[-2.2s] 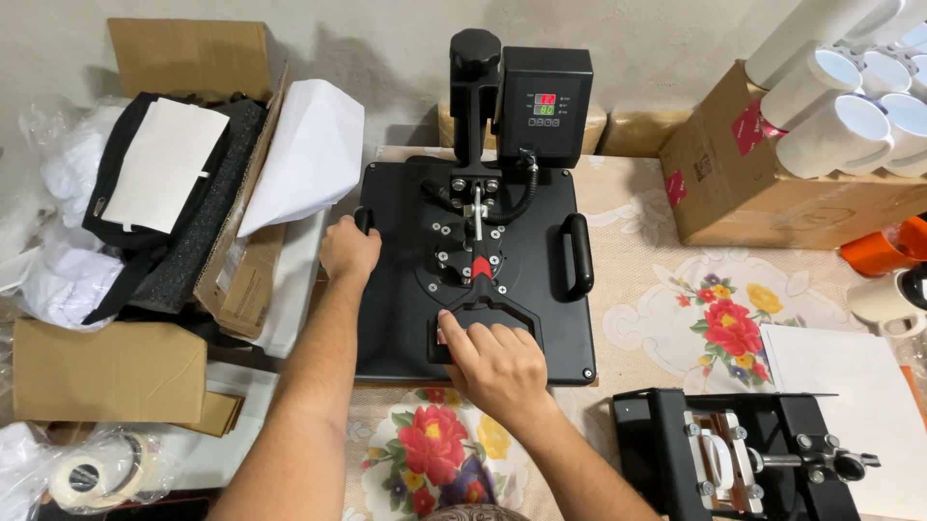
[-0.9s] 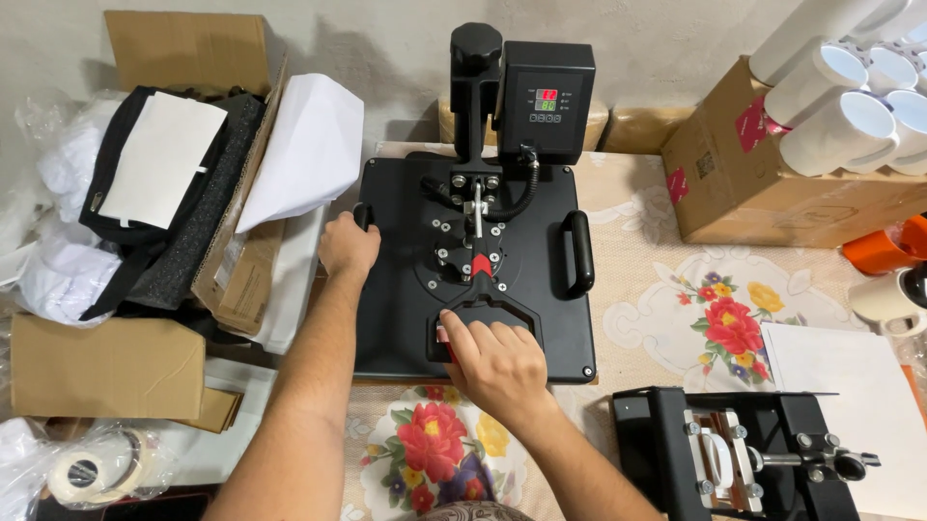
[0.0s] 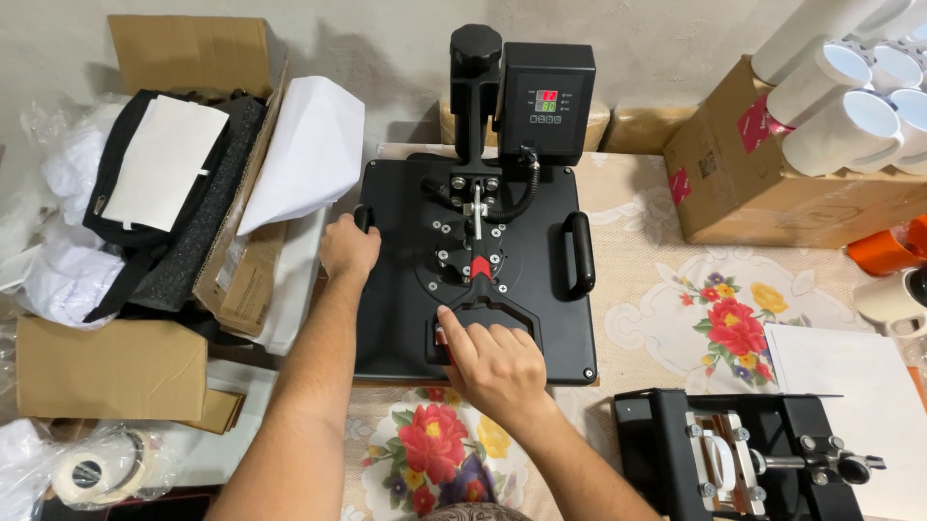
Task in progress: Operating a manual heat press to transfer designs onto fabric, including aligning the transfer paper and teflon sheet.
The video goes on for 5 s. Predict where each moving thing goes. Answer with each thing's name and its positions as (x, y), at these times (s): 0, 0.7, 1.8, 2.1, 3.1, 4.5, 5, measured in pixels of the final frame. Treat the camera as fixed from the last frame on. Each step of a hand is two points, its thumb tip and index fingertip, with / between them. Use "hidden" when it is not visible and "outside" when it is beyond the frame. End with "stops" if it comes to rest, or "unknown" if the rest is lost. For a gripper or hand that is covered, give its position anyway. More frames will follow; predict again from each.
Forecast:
right hand: (451, 350)/(443, 316) (449, 352)/(450, 322) (448, 356)/(452, 324) (448, 357)/(453, 328) (439, 360)/(453, 307) (428, 358)/(452, 314) (432, 352)/(468, 290)

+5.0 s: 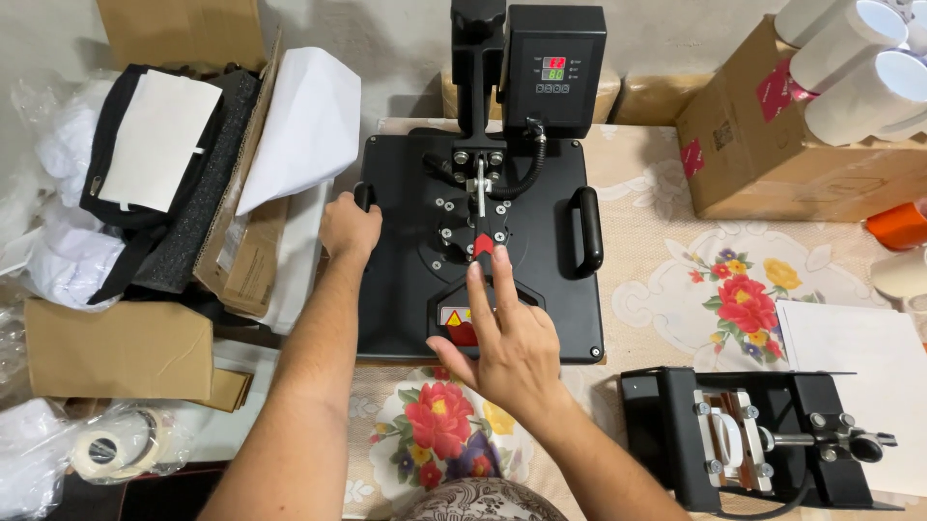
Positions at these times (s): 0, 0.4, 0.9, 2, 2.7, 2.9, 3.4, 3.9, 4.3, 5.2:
right hand: (434, 334)/(470, 270) (429, 339)/(472, 267) (429, 342)/(478, 270) (429, 338)/(461, 277) (454, 325)/(453, 280) (450, 316)/(452, 282) (459, 312)/(452, 282) stops

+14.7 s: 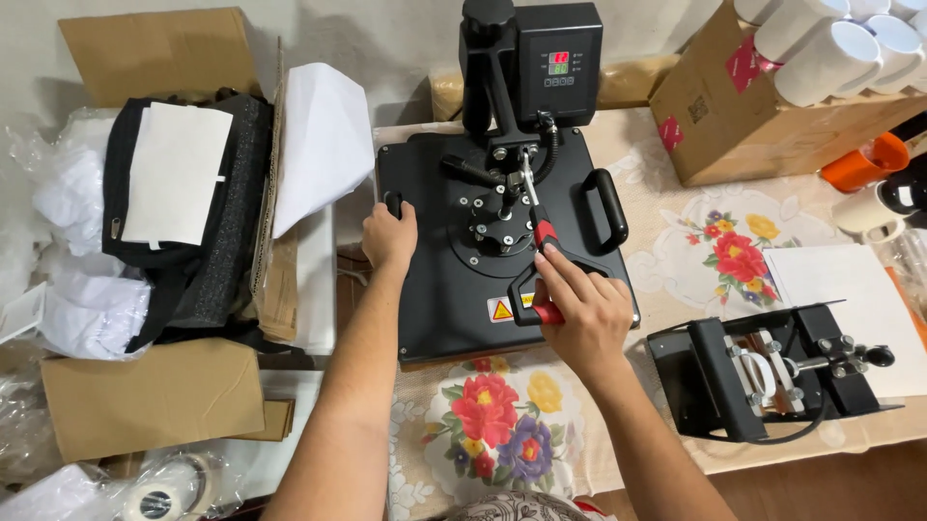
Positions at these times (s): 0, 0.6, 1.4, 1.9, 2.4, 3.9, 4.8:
left hand: (403, 207)/(390, 215) (398, 206)/(387, 215) (390, 199)/(380, 216) (392, 202)/(383, 194) (390, 204)/(379, 192) (395, 204)/(381, 220) (395, 204)/(381, 219)
right hand: (545, 278)/(535, 261) (545, 293)/(543, 260) (548, 298)/(540, 264) (545, 294)/(542, 260) (541, 301)/(543, 262) (551, 295)/(542, 275) (553, 290)/(546, 265)

